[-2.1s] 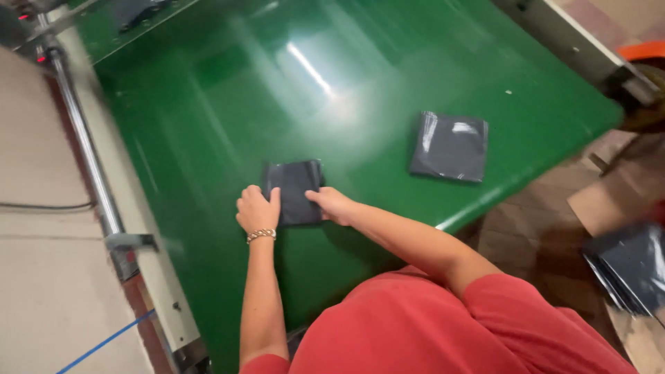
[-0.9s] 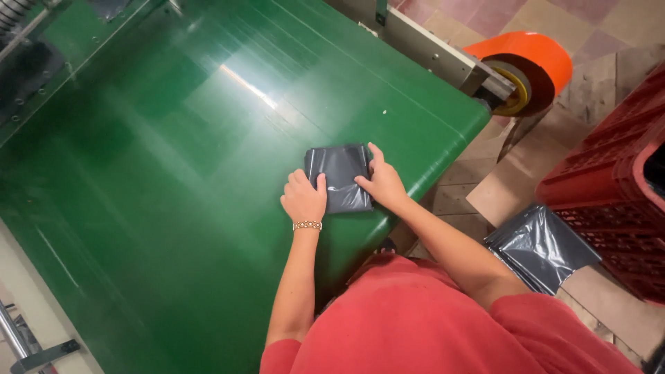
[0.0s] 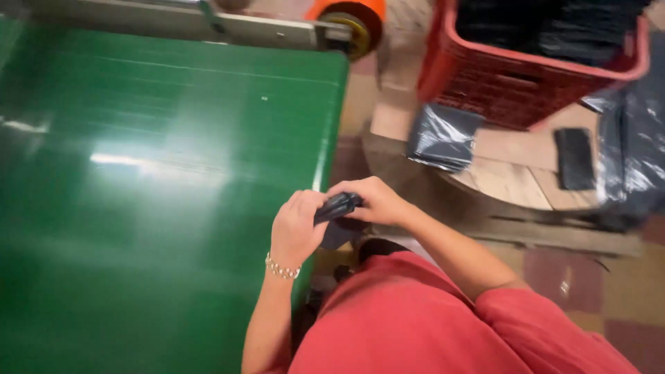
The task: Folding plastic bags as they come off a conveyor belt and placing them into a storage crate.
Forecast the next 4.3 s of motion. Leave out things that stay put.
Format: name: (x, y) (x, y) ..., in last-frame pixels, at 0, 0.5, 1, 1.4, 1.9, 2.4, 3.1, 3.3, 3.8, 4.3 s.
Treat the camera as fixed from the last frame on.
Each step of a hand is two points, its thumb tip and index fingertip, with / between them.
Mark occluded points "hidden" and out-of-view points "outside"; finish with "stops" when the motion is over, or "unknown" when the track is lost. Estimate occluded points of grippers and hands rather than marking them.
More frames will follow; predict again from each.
folded black plastic bag: (337, 211) (437, 162) (449, 131) stops
folded black plastic bag: (338, 214) (440, 165) hidden hidden hidden hidden hidden hidden hidden hidden
left hand: (325, 210)/(322, 204) (417, 150)/(405, 156) (433, 128)/(419, 126) (437, 122)/(420, 110) (463, 141)/(438, 108) (460, 151)/(432, 124) (308, 267)/(292, 256) (293, 268)/(279, 258) (258, 352)/(247, 348) (245, 343)/(242, 337)
right hand: (333, 217)/(323, 198) (450, 155)/(456, 151) (467, 127)/(476, 121) (466, 126)/(481, 111) (442, 115)/(432, 102) (437, 118)/(428, 104) (323, 232)/(316, 221) (300, 242)/(290, 226) (277, 241)/(269, 229) (235, 229)/(225, 221)

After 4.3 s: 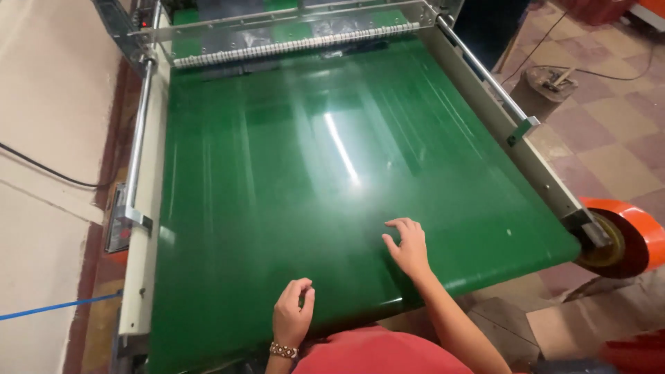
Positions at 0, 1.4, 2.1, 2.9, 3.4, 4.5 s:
black plastic bag: (348, 42) (421, 167) (418, 168) (409, 185) (394, 192) (402, 204)
left hand: (310, 290)/(312, 286) (456, 246)/(441, 232) (456, 281)/(438, 241) (370, 204)/(367, 204) (352, 155)/(346, 156) (326, 168)/(359, 171)
right hand: (385, 236)/(387, 225) (531, 215)/(527, 216) (475, 221)/(495, 221) (477, 211)/(458, 193) (415, 149)/(426, 134) (438, 176)/(440, 168)

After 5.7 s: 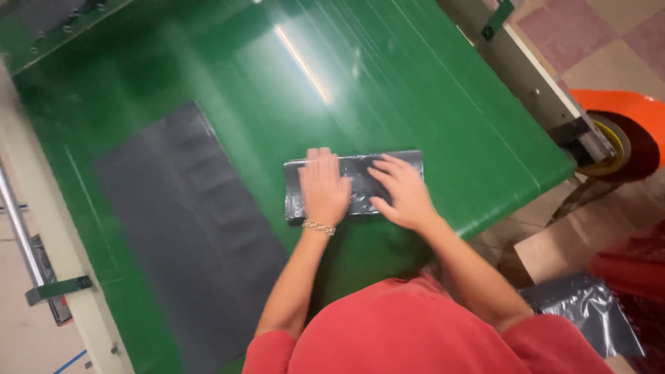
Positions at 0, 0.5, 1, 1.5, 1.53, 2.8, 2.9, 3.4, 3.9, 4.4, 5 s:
black plastic bag: (354, 185) (353, 201) (385, 208) (391, 208) (392, 211) (533, 347) stops
black plastic bag: (189, 234) (189, 234) (189, 234) (189, 234) (189, 234) (189, 234) (189, 234) (229, 219) (212, 196) (219, 174) (213, 172)
left hand: (346, 177)/(336, 155) (321, 229)/(313, 209) (338, 188)/(357, 216) (362, 188)/(342, 188) (362, 188)/(345, 187) (291, 364)/(263, 336) (280, 357)/(258, 338) (234, 362)/(219, 340) (142, 296)/(163, 283) (122, 183)/(118, 192) (106, 169)/(149, 164)
right hand: (370, 198)/(369, 172) (380, 192)/(387, 158) (386, 238)/(381, 243) (410, 202)/(410, 199) (411, 201)/(415, 193) (413, 283)/(420, 257) (358, 325)/(340, 298) (303, 307)/(286, 295) (234, 215)/(225, 210) (172, 108)/(179, 92) (183, 117)/(166, 97)

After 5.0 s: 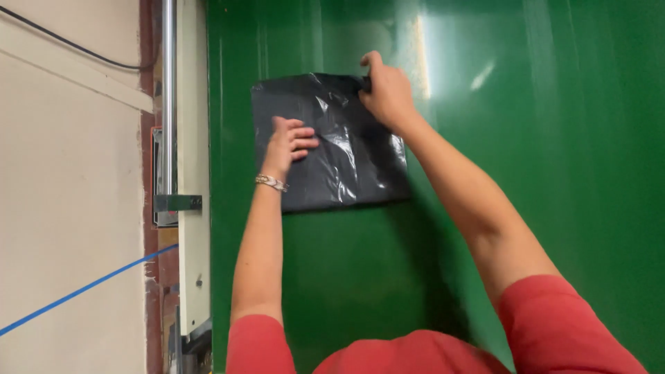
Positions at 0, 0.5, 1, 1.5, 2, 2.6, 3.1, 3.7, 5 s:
black plastic bag: (330, 143) (328, 169) (337, 174) (357, 197) (355, 180) (457, 364) outside outside outside
left hand: (275, 117)/(305, 124) (273, 194)/(238, 165) (303, 234)/(298, 238) (320, 190)/(340, 206) (350, 200)/(340, 198) outside outside outside outside
right hand: (368, 94)/(366, 65) (387, 192)/(381, 193) (325, 237)/(306, 209) (378, 238)/(369, 245) (386, 228)/(389, 218) outside outside outside outside

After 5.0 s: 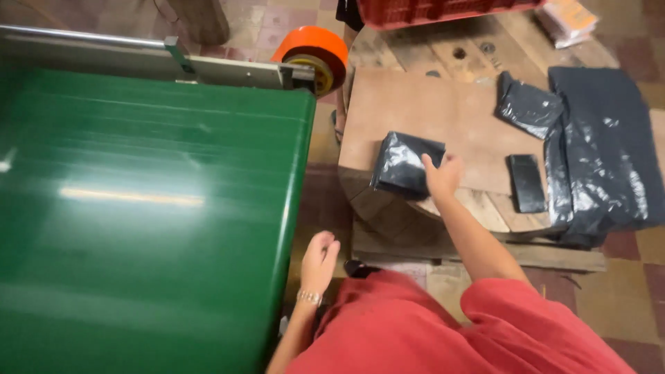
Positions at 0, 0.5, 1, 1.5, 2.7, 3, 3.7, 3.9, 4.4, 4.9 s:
black plastic bag: hidden hidden hidden outside (162, 207) (169, 204) (149, 205) stops
left hand: (335, 244)/(332, 235) (358, 228)/(360, 223) outside outside (294, 272)/(266, 247) (286, 246)/(269, 242) (143, 259)/(141, 257) (93, 237)/(85, 242) (118, 220)/(94, 219) (100, 276)/(130, 248)
right hand: (426, 155)/(449, 156) (371, 213)/(375, 207) (219, 273)/(213, 267) (229, 245)/(225, 236) (273, 161)/(283, 135) (279, 160)/(289, 150) (174, 127)/(186, 147) (127, 127)/(152, 143) (156, 165)/(159, 150) (192, 161)/(185, 160)

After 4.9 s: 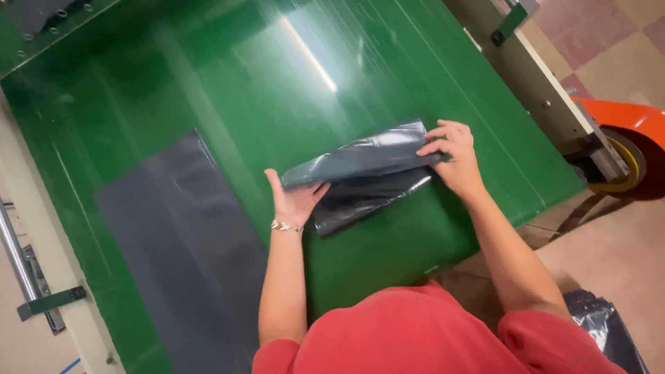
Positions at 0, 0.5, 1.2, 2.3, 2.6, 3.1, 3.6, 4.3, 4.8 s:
black plastic bag: (364, 175) (378, 180) (372, 186) (377, 196) stops
black plastic bag: (182, 255) (182, 255) (182, 255) (182, 255) (208, 262) (207, 208) (216, 199) (205, 230) (204, 228)
left hand: (267, 169)/(303, 166) (340, 187)/(320, 167) (346, 231)/(340, 232) (331, 345)/(302, 317) outside/(217, 371) (97, 249)/(96, 253) (110, 203)/(90, 202) (78, 262)/(116, 247) (157, 299)/(146, 288)
right hand: (422, 155)/(420, 153) (424, 163)/(403, 154) (366, 233)/(351, 208) (332, 328)/(309, 314) (299, 364)/(270, 344) (200, 187)/(194, 178) (190, 156)/(188, 130) (223, 237)/(202, 239) (228, 238)/(222, 240)

